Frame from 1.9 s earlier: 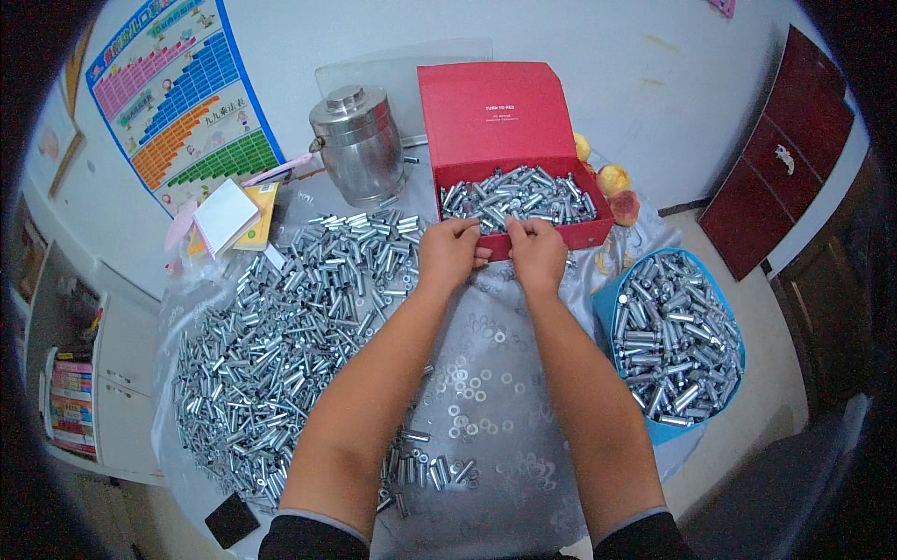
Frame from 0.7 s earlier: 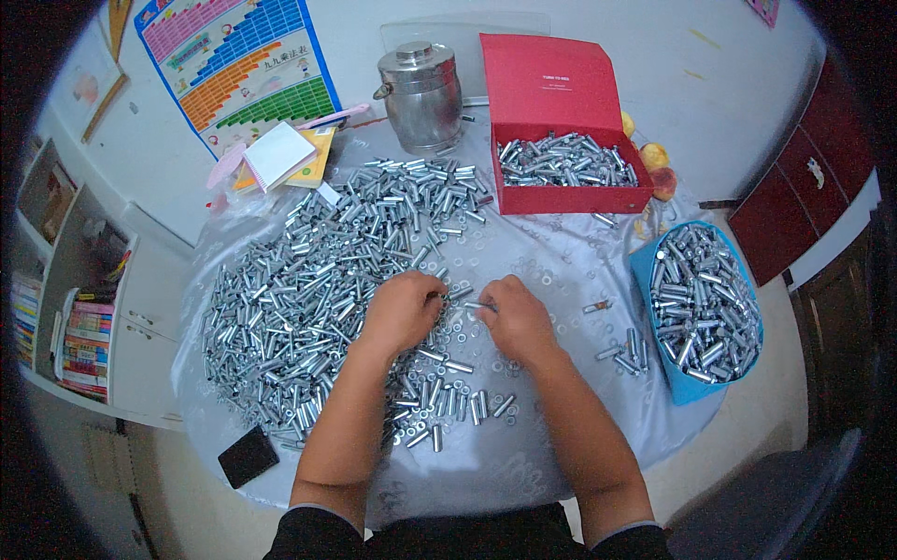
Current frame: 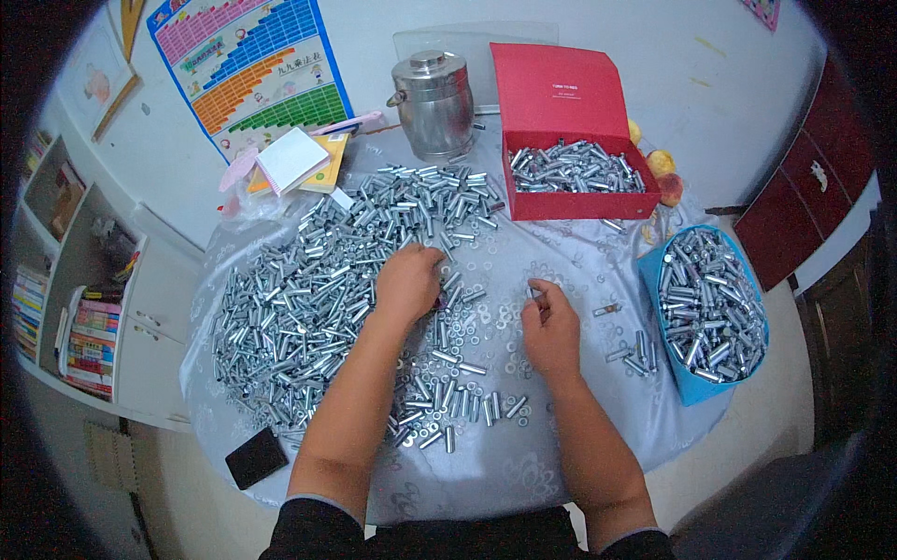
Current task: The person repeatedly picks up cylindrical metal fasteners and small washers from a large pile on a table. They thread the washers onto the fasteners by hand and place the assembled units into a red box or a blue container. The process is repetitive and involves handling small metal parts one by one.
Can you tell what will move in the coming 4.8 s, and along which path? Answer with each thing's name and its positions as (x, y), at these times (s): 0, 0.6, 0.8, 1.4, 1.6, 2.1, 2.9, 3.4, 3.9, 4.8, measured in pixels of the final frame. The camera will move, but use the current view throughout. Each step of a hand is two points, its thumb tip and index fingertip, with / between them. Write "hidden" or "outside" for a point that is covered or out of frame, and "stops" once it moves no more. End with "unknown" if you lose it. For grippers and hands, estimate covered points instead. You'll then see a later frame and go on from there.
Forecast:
silver metal sleeve: (537, 293) (515, 298) (511, 298) (503, 308) (492, 314) (444, 288) (452, 296) (478, 308) stops
silver threaded bolt: hidden (461, 258) (470, 289) (474, 304) (485, 309) (442, 290) (452, 296) (478, 308) stops
left hand: (434, 269)/(438, 263) (462, 267)/(458, 252) (461, 284)/(459, 272) (457, 305)/(458, 293) (473, 309)/(480, 297) (431, 296)/(434, 285) (436, 299)/(443, 290) (459, 308)/(467, 302) (465, 311)/(476, 311) (459, 307)/(468, 307)
right hand: (531, 305)/(534, 286) (517, 311)/(520, 294) (511, 312)/(512, 298) (504, 321)/(504, 304) (499, 325)/(499, 312) (509, 313)/(514, 302) (498, 312)/(497, 308) (507, 304)/(500, 302) (506, 310)/(501, 300) (519, 303)/(517, 302)

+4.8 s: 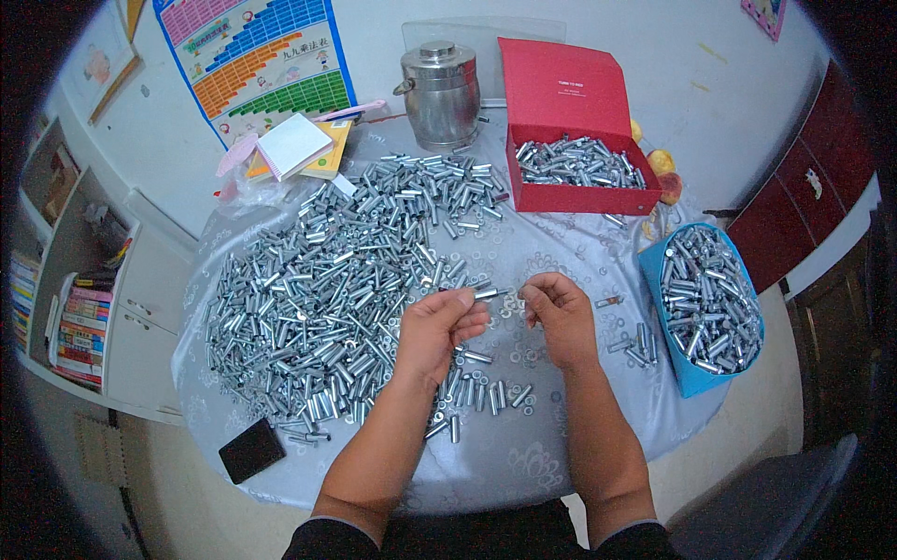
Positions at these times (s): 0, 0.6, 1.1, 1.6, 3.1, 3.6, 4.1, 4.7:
silver metal sleeve: (485, 294) (491, 297) (466, 283) (464, 282) (488, 294) (503, 306) stops
silver threaded bolt: (486, 294) (491, 297) (467, 283) (465, 282) (488, 294) (503, 306) stops
small hex nut: hidden hidden hidden (484, 327) (508, 291) (523, 306) stops
left hand: (465, 295)/(473, 295) (469, 297)/(479, 299) (446, 287)/(456, 285) (443, 285)/(452, 284) (466, 294)/(475, 294) (486, 307)/(492, 301) stops
right hand: (524, 292)/(522, 291) (513, 299)/(509, 293) (519, 315)/(522, 308) (485, 338)/(485, 324) (516, 296)/(508, 286) (528, 282)/(521, 303) (527, 291)/(531, 314) (533, 285)/(524, 313)

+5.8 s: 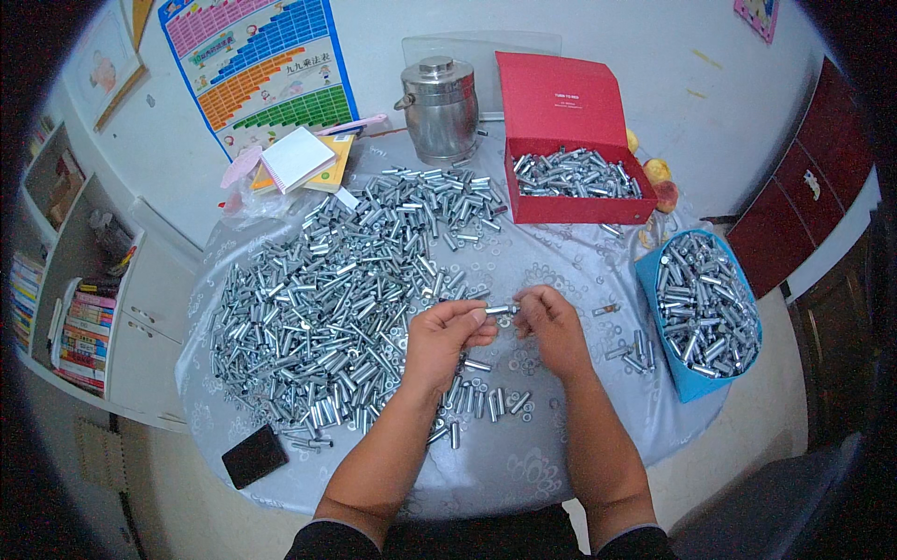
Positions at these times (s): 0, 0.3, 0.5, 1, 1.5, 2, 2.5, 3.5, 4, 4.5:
silver metal sleeve: (496, 311) (497, 311) (498, 312) (501, 316) (534, 232) (541, 190) hidden hidden hidden hidden
silver threaded bolt: (496, 311) (497, 311) (498, 312) (501, 316) (534, 232) (541, 190) hidden hidden hidden hidden
small hex nut: (516, 308) (512, 310) (512, 310) (516, 314) (550, 231) hidden hidden hidden hidden hidden
assembled silver expansion bolt: hidden hidden hidden hidden hidden hidden hidden (483, 307) (487, 286) (558, 194)
left hand: (479, 313)/(485, 306) (481, 314)/(485, 306) (483, 316)/(487, 309) (488, 322)/(491, 310) (522, 236)/(524, 228) (529, 191)/(530, 185) (483, 198)/(486, 197) (440, 291)/(430, 283) (476, 296)/(479, 279) (544, 195)/(545, 192)
right hand: (522, 301)/(518, 312) (518, 304)/(516, 314) (517, 306)/(515, 317) (518, 310)/(511, 311) (554, 234)/(546, 225) (556, 191)/(556, 184) (530, 218)/(530, 210) (486, 314)/(486, 299) (506, 287)/(500, 275) (577, 197)/(572, 199)

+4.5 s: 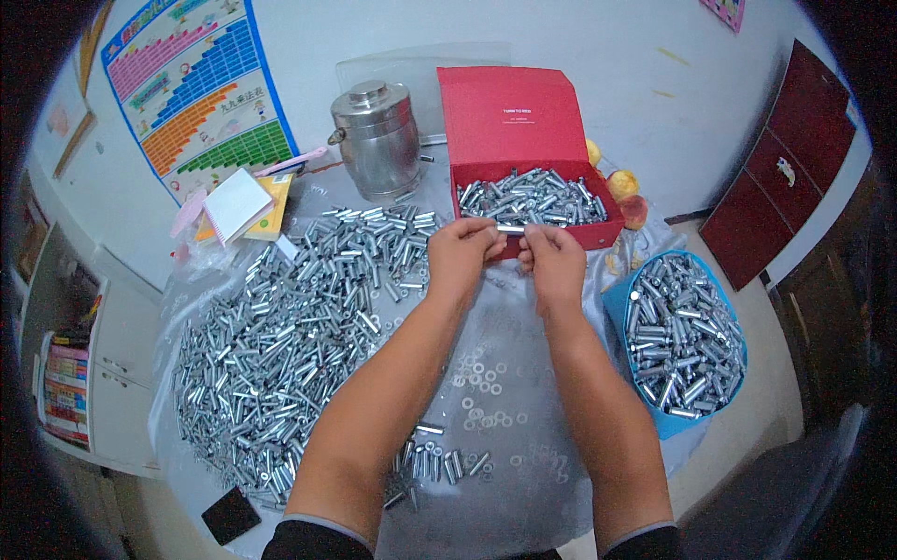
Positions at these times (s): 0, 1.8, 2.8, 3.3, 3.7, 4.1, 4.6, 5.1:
silver metal sleeve: hidden (450, 360) (446, 370) (445, 374) (443, 378) (448, 374) (434, 382) (402, 357)
silver threaded bolt: hidden hidden (422, 376) (433, 385) (424, 383) (430, 379) (430, 384) (400, 357)
left hand: (493, 231)/(495, 226) (337, 325)/(336, 322) (411, 390)/(420, 380) (418, 390)/(427, 382) (419, 389)/(426, 381) (418, 386)/(426, 378) (429, 386)/(434, 359) (388, 362)/(395, 353)
right hand: (531, 230)/(526, 231) (450, 364)/(450, 348) (464, 375)/(457, 365) (464, 376)/(458, 367) (467, 376)/(460, 367) (469, 376)/(461, 367) (455, 383)/(445, 370) (456, 373)/(460, 367)

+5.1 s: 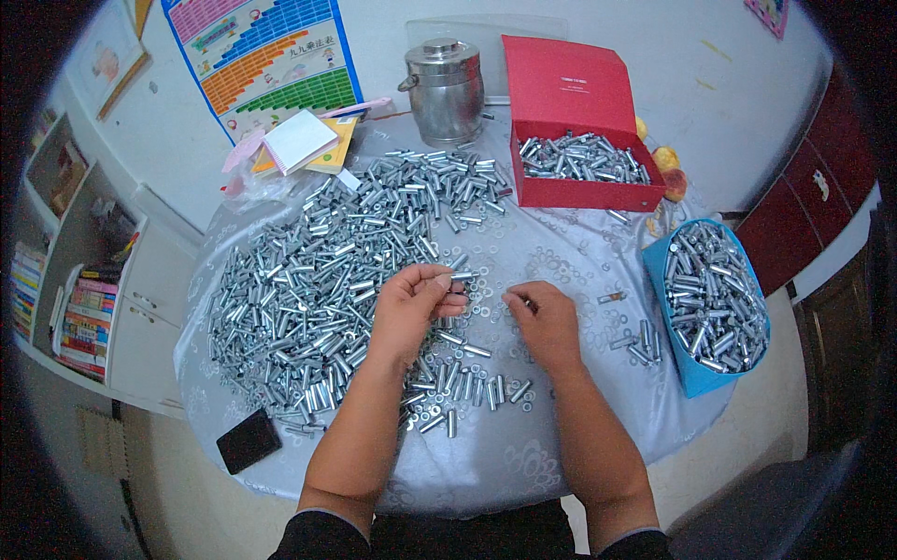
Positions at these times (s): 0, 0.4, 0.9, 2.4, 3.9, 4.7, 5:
silver metal sleeve: (460, 277) (461, 284) (475, 290) (459, 274) (455, 272) (457, 275) (475, 285)
silver threaded bolt: (458, 277) (461, 284) (476, 290) (460, 274) (458, 271) (460, 274) (478, 284)
flat metal washer: hidden (488, 313) (502, 294) (470, 268) (467, 265) (469, 270) (487, 282)
small hex nut: hidden hidden hidden hidden hidden (481, 316) (512, 283)
left hand: (447, 279)/(453, 274) (444, 284)/(450, 279) (454, 287)/(467, 285) (438, 279)/(452, 276) (433, 277)/(449, 275) (436, 279)/(449, 276) (453, 286)/(466, 285)
right hand: (507, 301)/(511, 297) (492, 317)/(497, 306) (507, 293)/(506, 292) (480, 337)/(485, 328) (492, 313)/(493, 298) (484, 324)/(492, 311) (507, 298)/(509, 282)

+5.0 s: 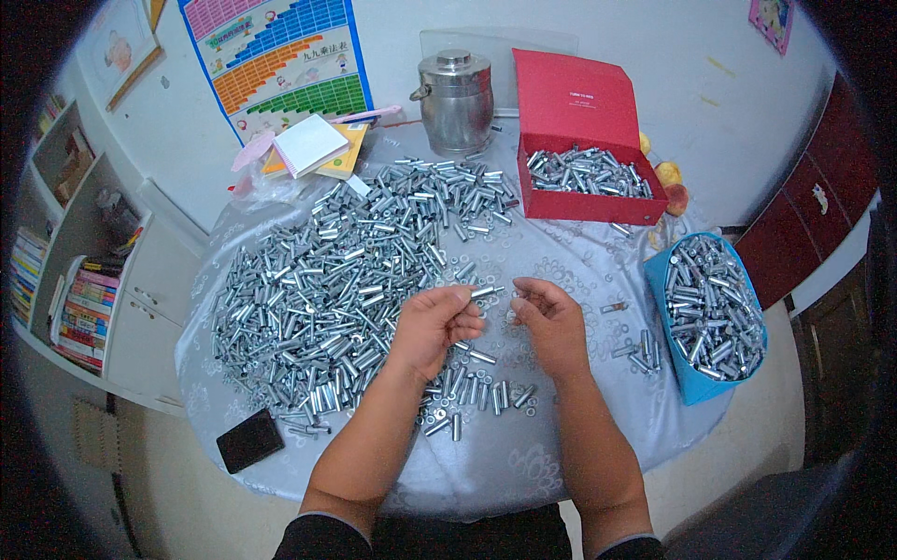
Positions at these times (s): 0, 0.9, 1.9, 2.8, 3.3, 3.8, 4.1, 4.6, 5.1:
silver metal sleeve: (482, 293) (504, 312) (497, 307) (497, 308) (500, 311) (501, 314) (497, 308) (536, 257) (572, 182)
silver threaded bolt: (485, 291) (504, 312) (497, 307) (497, 308) (500, 311) (501, 314) (497, 308) (536, 257) (572, 182)
flat metal washer: (493, 290) (515, 312) (509, 307) hidden hidden hidden hidden hidden hidden
small hex nut: (517, 291) (523, 312) (516, 306) (511, 310) (513, 313) (515, 317) (511, 309) (551, 257) hidden
left hand: (461, 292)/(473, 292) (485, 311)/(496, 307) (480, 305)/(490, 302) (482, 306)/(492, 304) (483, 308)/(492, 305) (487, 310)/(492, 306) (486, 308)/(492, 302) (524, 261)/(525, 253) (563, 184)/(554, 174)
right hand: (512, 306)/(514, 290) (524, 296)/(521, 318) (517, 304)/(517, 319) (518, 305)/(514, 318) (516, 305)/(512, 321) (515, 308)/(516, 323) (517, 302)/(519, 310) (558, 256)/(554, 254) (588, 191)/(584, 185)

